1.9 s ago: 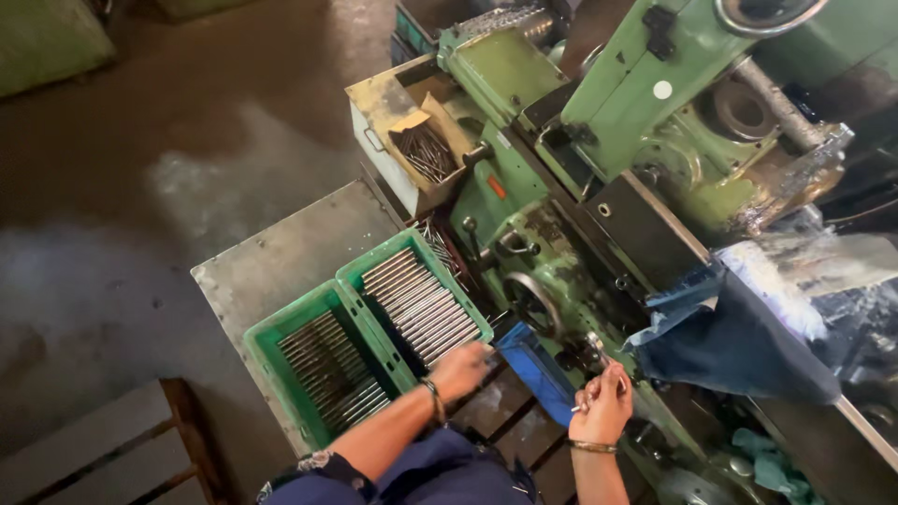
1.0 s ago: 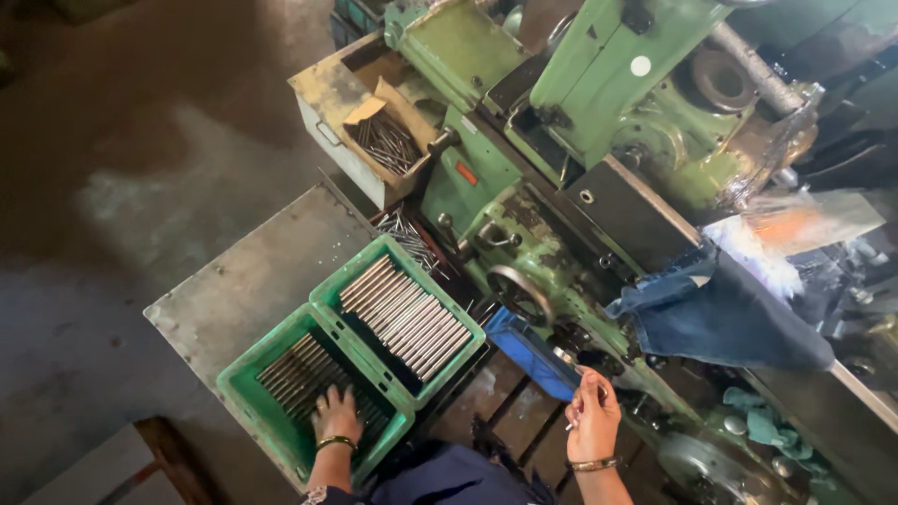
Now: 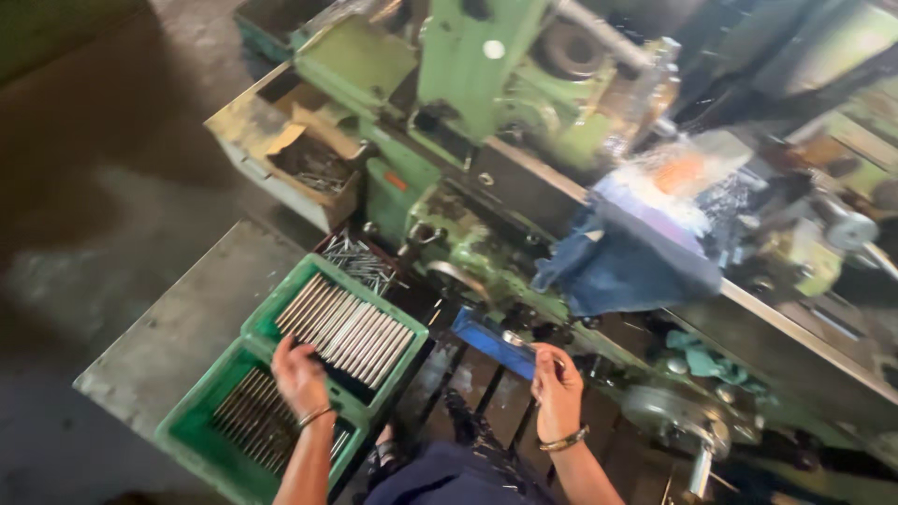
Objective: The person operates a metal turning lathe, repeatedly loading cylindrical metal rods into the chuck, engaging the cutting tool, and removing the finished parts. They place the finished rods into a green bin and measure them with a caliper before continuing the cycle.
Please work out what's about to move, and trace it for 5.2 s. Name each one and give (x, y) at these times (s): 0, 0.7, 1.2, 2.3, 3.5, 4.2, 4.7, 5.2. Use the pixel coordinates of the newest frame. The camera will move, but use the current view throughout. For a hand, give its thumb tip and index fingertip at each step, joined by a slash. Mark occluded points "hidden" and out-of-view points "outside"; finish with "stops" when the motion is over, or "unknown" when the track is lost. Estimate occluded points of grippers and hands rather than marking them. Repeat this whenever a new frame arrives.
steel rod: (303, 358) hidden hidden (737, 402) (561, 394) (569, 401) (573, 393) (572, 356)
ring-shaped metal drive clamp: (512, 338) (572, 354) (629, 374) hidden (528, 368) (533, 375) (538, 369) (533, 339)
small metal key wrench: (536, 351) (596, 371) (642, 384) hidden (685, 451) (695, 464) stops
silver feed handwheel: (673, 418) (673, 418) (673, 418) (673, 418) (678, 425) (692, 431) (698, 432) (706, 435)
left hand: (296, 349)/(289, 337) (559, 325)/(587, 353) (641, 353)/(641, 370) outside/(790, 504) (547, 370)/(543, 369) (556, 378)/(552, 375) (556, 369)/(557, 367) (561, 346)/(550, 331)
right hand: (545, 352)/(534, 350) (599, 373)/(591, 366) (660, 390)/(634, 388) (706, 444)/(697, 472) (681, 441)/(669, 428) (682, 454)/(682, 437) (688, 456)/(687, 442) (714, 457)/(707, 447)

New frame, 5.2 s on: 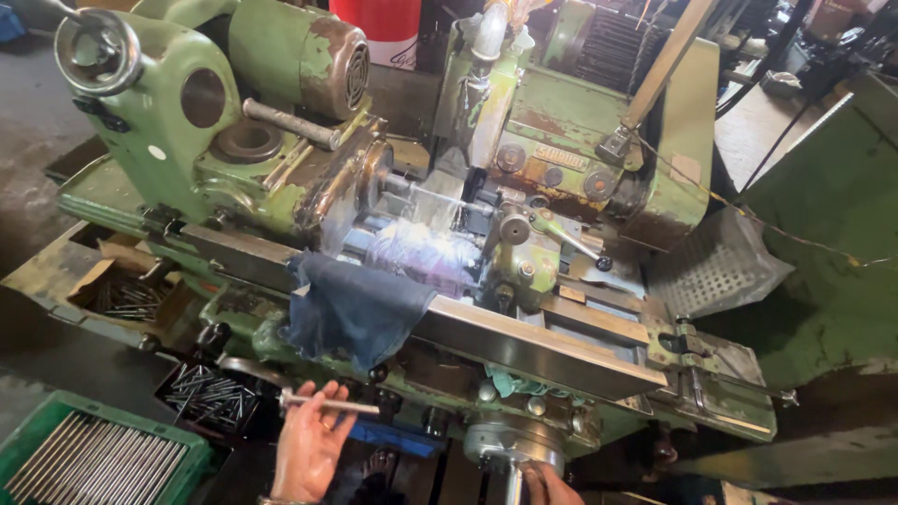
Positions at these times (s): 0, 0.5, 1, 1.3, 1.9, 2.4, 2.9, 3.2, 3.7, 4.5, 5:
steel rod: (335, 404) (378, 227) (446, 211) (440, 220) (446, 229) (443, 211) (439, 210) (434, 210) (435, 216) (436, 208) (444, 209)
steel rod: (438, 195) (438, 195) (438, 195) (438, 195) (442, 200) (439, 215) (436, 216) (429, 221) (428, 217) (425, 210) (440, 215)
ring-shaped metal drive clamp: (286, 398) (338, 211) (417, 207) (418, 216) (415, 211) (413, 207) (415, 208) (414, 209) (415, 213) (412, 206) (414, 205)
small metal key wrench: (516, 481) (630, 307) hidden hidden hidden hidden hidden hidden hidden hidden (609, 267)
tailstock lever with black knob: (572, 243) (572, 243) (560, 250) (558, 247) (558, 247) (555, 248) (549, 250) (550, 248) (552, 249) (551, 246) (561, 233)
left hand: (317, 397)/(310, 385) (367, 231)/(365, 217) (437, 208)/(440, 212) (436, 215)/(437, 227) (441, 214)/(442, 223) (437, 208)/(438, 218) (436, 212)/(438, 217) (429, 212)/(432, 219) (430, 213)/(429, 220) (425, 213)/(429, 216) (431, 206)/(434, 213)
right hand: (528, 465)/(527, 457) (623, 309)/(625, 308) (580, 269)/(584, 267) (580, 264)/(587, 266) (581, 263)/(587, 267) (578, 262)/(585, 266) (572, 269)/(579, 282) (574, 267)/(581, 280) (575, 267)/(581, 280) (574, 265)/(580, 279) (606, 256)/(605, 253)

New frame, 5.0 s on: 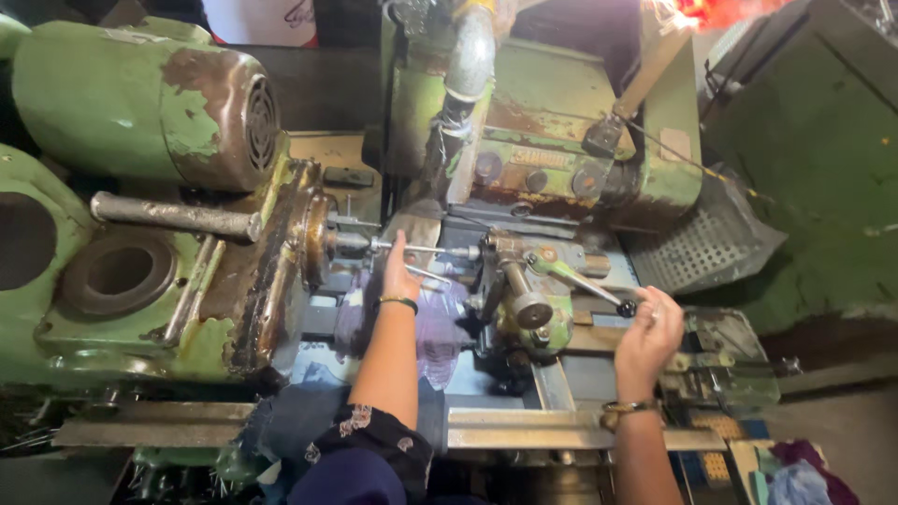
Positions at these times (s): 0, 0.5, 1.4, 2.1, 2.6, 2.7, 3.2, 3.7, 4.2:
steel rod: (420, 248) (435, 271) (435, 271) hidden hidden hidden hidden hidden hidden
steel rod: (425, 274) (453, 274) outside outside outside outside outside outside outside
small metal key wrench: (650, 318) (567, 378) (424, 480) outside outside outside outside outside outside
left hand: (397, 235)/(400, 238) (423, 238)/(410, 224) outside outside outside outside outside outside outside
right hand: (645, 306)/(639, 297) (635, 458)/(631, 469) (440, 472)/(423, 473) outside outside outside outside outside outside

